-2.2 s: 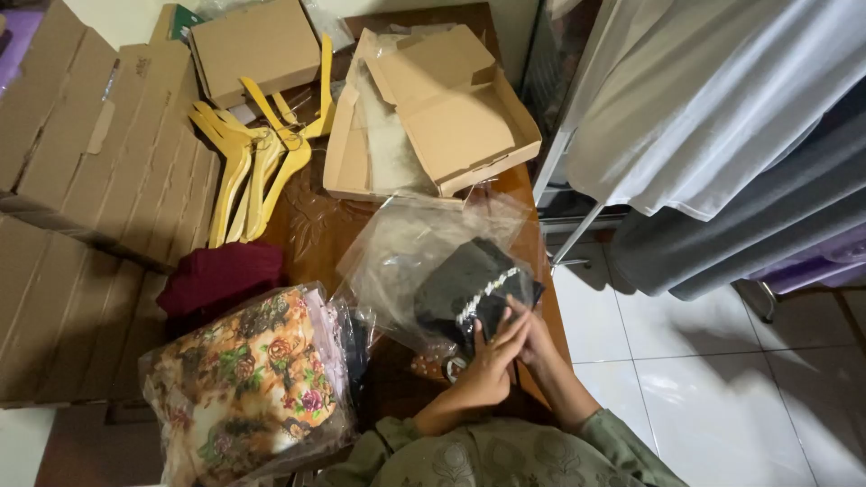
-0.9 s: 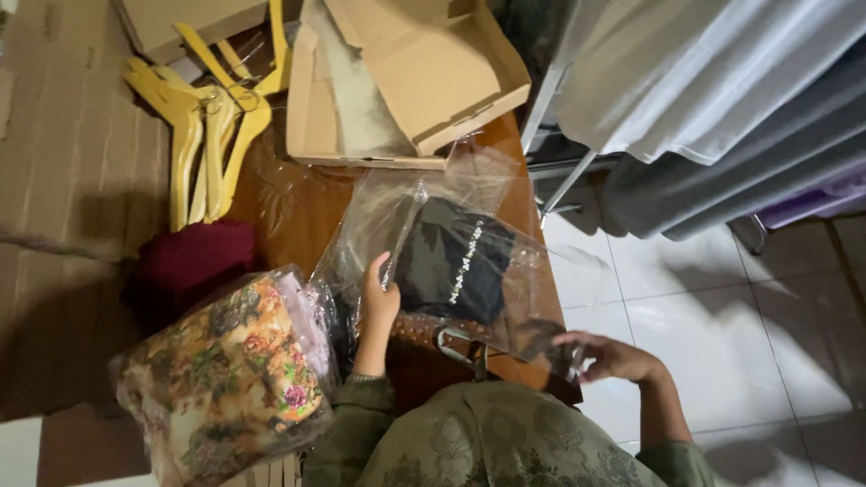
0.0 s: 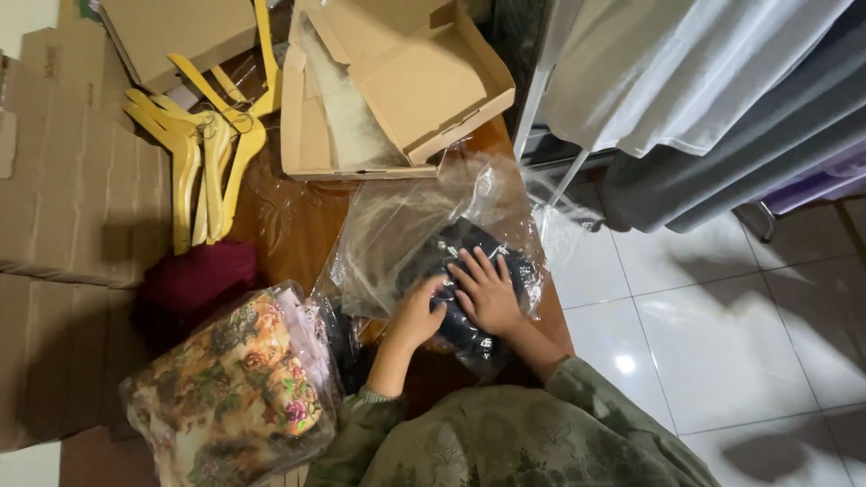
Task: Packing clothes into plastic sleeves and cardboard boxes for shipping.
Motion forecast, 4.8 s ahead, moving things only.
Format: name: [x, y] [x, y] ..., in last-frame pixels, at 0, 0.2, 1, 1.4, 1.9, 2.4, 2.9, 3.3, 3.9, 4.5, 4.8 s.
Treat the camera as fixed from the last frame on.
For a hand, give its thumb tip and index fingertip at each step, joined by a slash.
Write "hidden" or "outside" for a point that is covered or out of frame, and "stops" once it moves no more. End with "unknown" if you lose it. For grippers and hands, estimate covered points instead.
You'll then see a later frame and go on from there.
black garment with beaded trim: [463, 284] [474, 285] [480, 303] [487, 302] [475, 232] [481, 244] [486, 252] [493, 266] [487, 310] [482, 303] [482, 303]
clear plastic sleeve: [476, 264] [483, 262] [483, 274] [484, 271] [478, 205] [475, 216] [480, 234] [493, 258] [487, 304] [479, 296] [479, 298]
left hand: [447, 309]/[446, 287] [451, 303]/[446, 259] [443, 208]/[439, 210] [440, 225]/[439, 226] [392, 184]/[400, 184] [397, 222]/[406, 224] [436, 271]/[427, 218] [421, 247]/[414, 259] [442, 269]/[418, 244] [477, 283]/[472, 252] [476, 281]/[470, 251]
right hand: [458, 295]/[452, 265] [474, 296]/[463, 270] [483, 311]/[471, 295] [531, 254]/[549, 235] [576, 194]/[571, 200] [578, 218]/[578, 214] [548, 281]/[557, 226] [576, 248]/[581, 248] [542, 252]/[553, 234] [481, 287]/[478, 261] [480, 285]/[477, 260]

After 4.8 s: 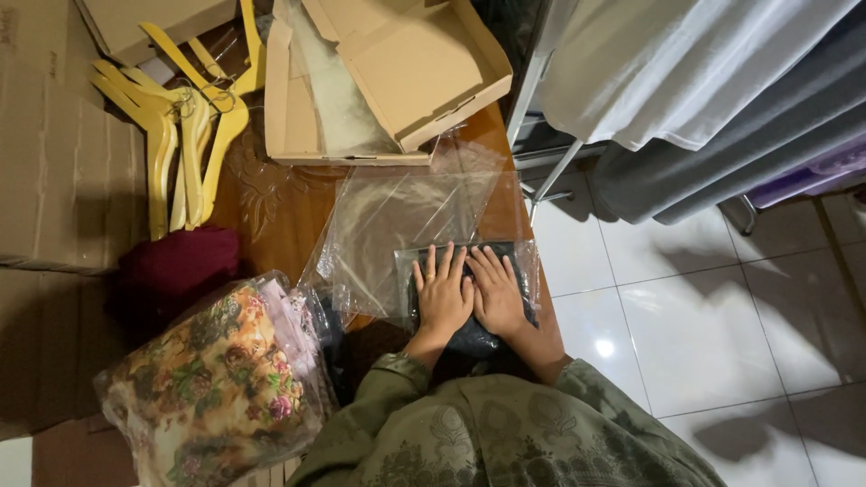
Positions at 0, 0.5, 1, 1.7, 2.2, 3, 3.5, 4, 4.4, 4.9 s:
black garment with beaded trim: [474, 300] [474, 299] [470, 301] [481, 319] [362, 333] [263, 341] [286, 315] [237, 344] [221, 356] [143, 434]
clear plastic sleeve: [471, 295] [471, 294] [470, 296] [480, 315] [362, 328] [264, 339] [288, 312] [239, 341] [223, 354] [143, 434]
stack of bagged floral clothes: [212, 383] [212, 383] [212, 383] [212, 383] [212, 383] [295, 398] [326, 367] [283, 395] [265, 403] [179, 441]
left hand: [468, 279]/[463, 248] [467, 278]/[462, 248] [467, 281]/[448, 250] [459, 318]/[437, 293] [282, 424]/[239, 388] [181, 477]/[191, 475] [268, 420]/[268, 416] [202, 443]/[196, 434] outside [200, 400]/[148, 367]
right hand: [472, 283]/[469, 257] [472, 282]/[468, 256] [475, 285]/[470, 260] [499, 299]/[502, 272] [421, 290]/[415, 267] [347, 324]/[350, 293] [372, 326]/[373, 332] [326, 355]/[324, 352] [312, 358]/[324, 331] [306, 302]/[310, 294]

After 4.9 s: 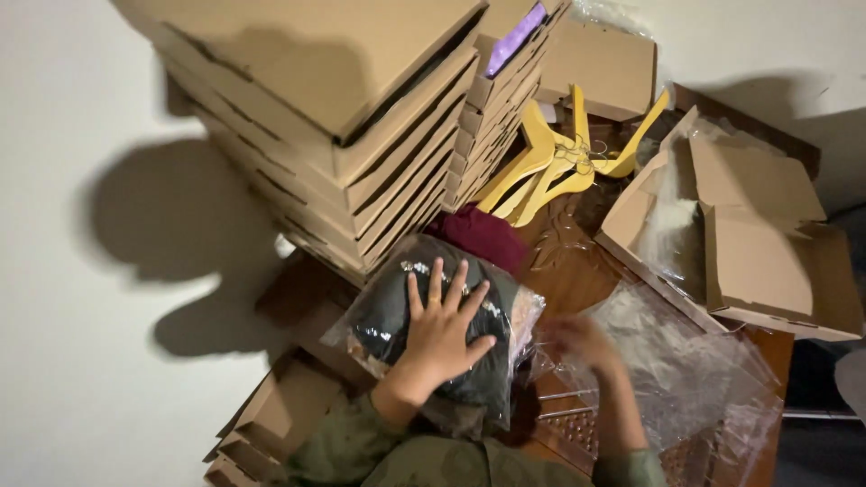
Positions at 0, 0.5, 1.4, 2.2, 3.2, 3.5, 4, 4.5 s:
black garment with beaded trim: [433, 318] [439, 313] [447, 311] [465, 329] stops
clear plastic sleeve: [433, 318] [439, 313] [447, 311] [465, 329] stops
maroon garment: [480, 237] [477, 238] [719, 385] [740, 486] outside outside outside outside
clear plastic sleeve: hidden hidden hidden [725, 410] [725, 410] [693, 403] [689, 398] [678, 389]
stack of bagged floral clothes: [453, 349] [476, 336] [488, 355] [546, 391] stops
left hand: [494, 338]/[484, 282] [488, 345]/[480, 285] [491, 330]/[486, 276] [675, 458]/[669, 462] [694, 477]/[677, 452] [644, 464]/[651, 420] outside/[691, 446] [674, 455]/[681, 440]
right hand: [549, 330]/[544, 324] [498, 250]/[489, 257] [738, 409]/[788, 377] outside outside outside outside outside

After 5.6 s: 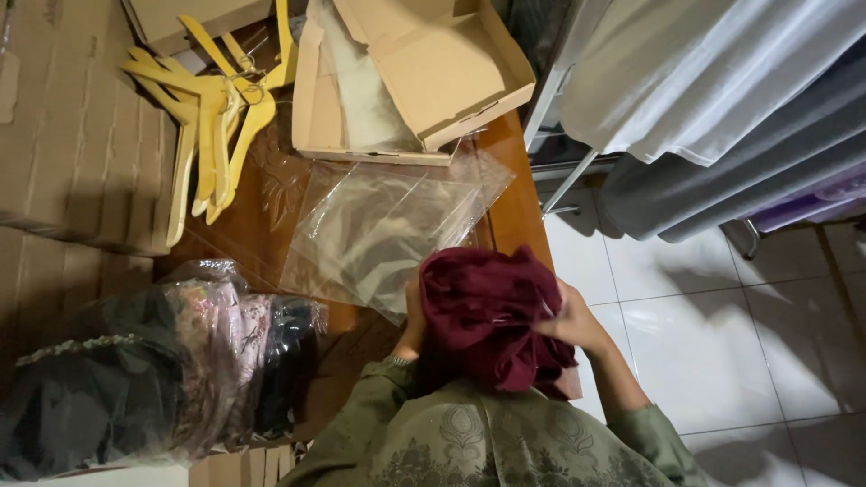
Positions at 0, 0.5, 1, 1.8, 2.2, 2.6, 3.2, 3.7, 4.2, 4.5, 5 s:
maroon garment: [490, 315] [489, 297] [485, 265] [452, 284] [449, 289] [455, 279] [455, 279] [458, 275] [458, 270] [456, 275] [445, 271]
left hand: [434, 274]/[436, 257] [424, 297]/[433, 255] [436, 297]/[435, 251] [431, 235]/[414, 207] [443, 212]/[446, 208] [455, 256]/[466, 237] [436, 276]/[436, 248] [455, 257]/[451, 248] [450, 266]/[452, 250] [439, 298]/[453, 261] [437, 307]/[455, 262]
right hand: [532, 325]/[524, 276] [519, 279]/[501, 284] [512, 266]/[512, 251] [478, 304]/[471, 287] [480, 301]/[459, 293] [486, 279]/[488, 249] [496, 271]/[508, 265] [491, 260]/[494, 251] [457, 327]/[456, 302] [493, 292]/[517, 281] [472, 271]/[463, 268]

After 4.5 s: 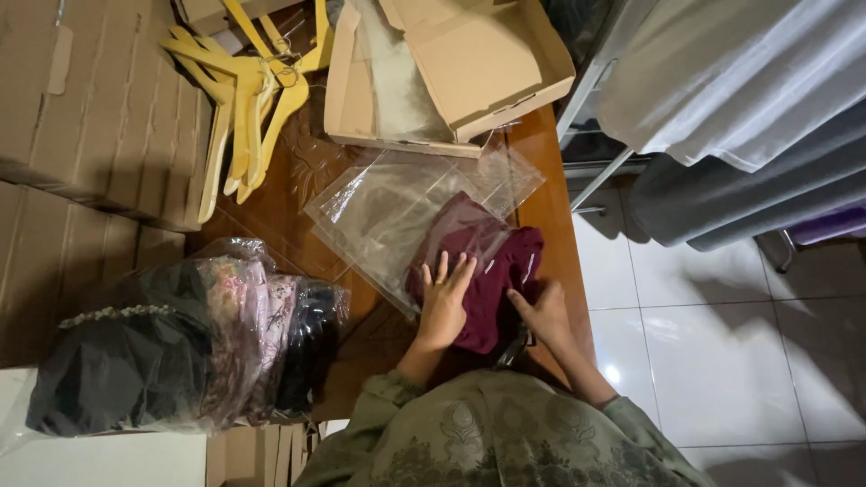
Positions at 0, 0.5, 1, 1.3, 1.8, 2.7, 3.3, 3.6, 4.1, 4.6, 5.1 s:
maroon garment: [474, 271] [463, 266] [456, 262] [458, 261] [454, 260] [466, 252] [440, 270] [418, 268] [423, 262] [485, 290] [475, 289]
clear plastic sleeve: [422, 227] [412, 229] [416, 238] [424, 236] [446, 253] [476, 251] [462, 279] [454, 274] [461, 268] [487, 267] [494, 265]
left hand: [455, 293]/[472, 257] [453, 302]/[475, 258] [479, 281]/[488, 240] [485, 245]/[458, 214] [524, 257]/[528, 234] [541, 348]/[549, 316] [370, 284]/[354, 259] [435, 299]/[411, 261] [386, 268]/[363, 241] [447, 313]/[449, 291] [481, 270]/[484, 233]
right hand: [511, 290]/[535, 281] [490, 267]/[481, 264] [485, 265]/[488, 253] [480, 266]/[493, 242] [493, 272]/[495, 257] [541, 304]/[525, 272] [482, 271]/[495, 244] [474, 261]/[480, 245] [550, 296]/[519, 293] [608, 232]/[628, 208] [481, 290]/[493, 254]

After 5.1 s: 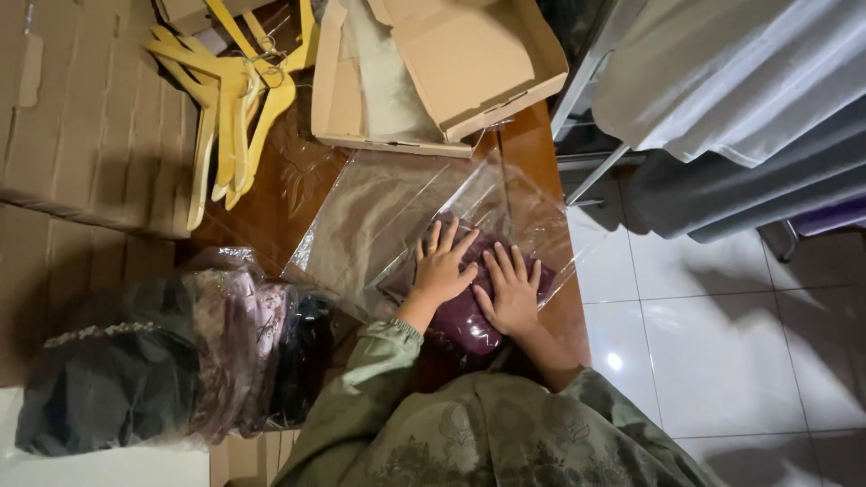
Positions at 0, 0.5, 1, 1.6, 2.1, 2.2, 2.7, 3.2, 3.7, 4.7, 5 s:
maroon garment: [470, 287] [478, 285] [479, 253] [493, 236] [497, 230] [500, 233] [498, 240] [498, 243] [496, 253] [495, 260] [494, 281]
clear plastic sleeve: [487, 264] [490, 258] [487, 225] [497, 204] [505, 202] [507, 205] [503, 217] [497, 214] [494, 234] [495, 255] [494, 277]
left hand: [475, 267]/[477, 230] [454, 204]/[442, 204] [411, 178]/[420, 189] [407, 213]/[422, 205] [415, 209]/[414, 197] [417, 210]/[424, 201] [427, 209]/[427, 198] [407, 216]/[423, 211] [412, 226]/[424, 220] [452, 247]/[429, 231] [451, 256]/[414, 230]
right hand: [475, 288]/[487, 252] [556, 270]/[573, 272] [599, 218]/[601, 218] [595, 202]/[590, 203] [612, 211]/[608, 200] [614, 212]/[611, 201] [604, 214]/[604, 202] [596, 214]/[583, 206] [566, 259]/[563, 225] [570, 210]/[567, 225] [548, 229]/[559, 217]

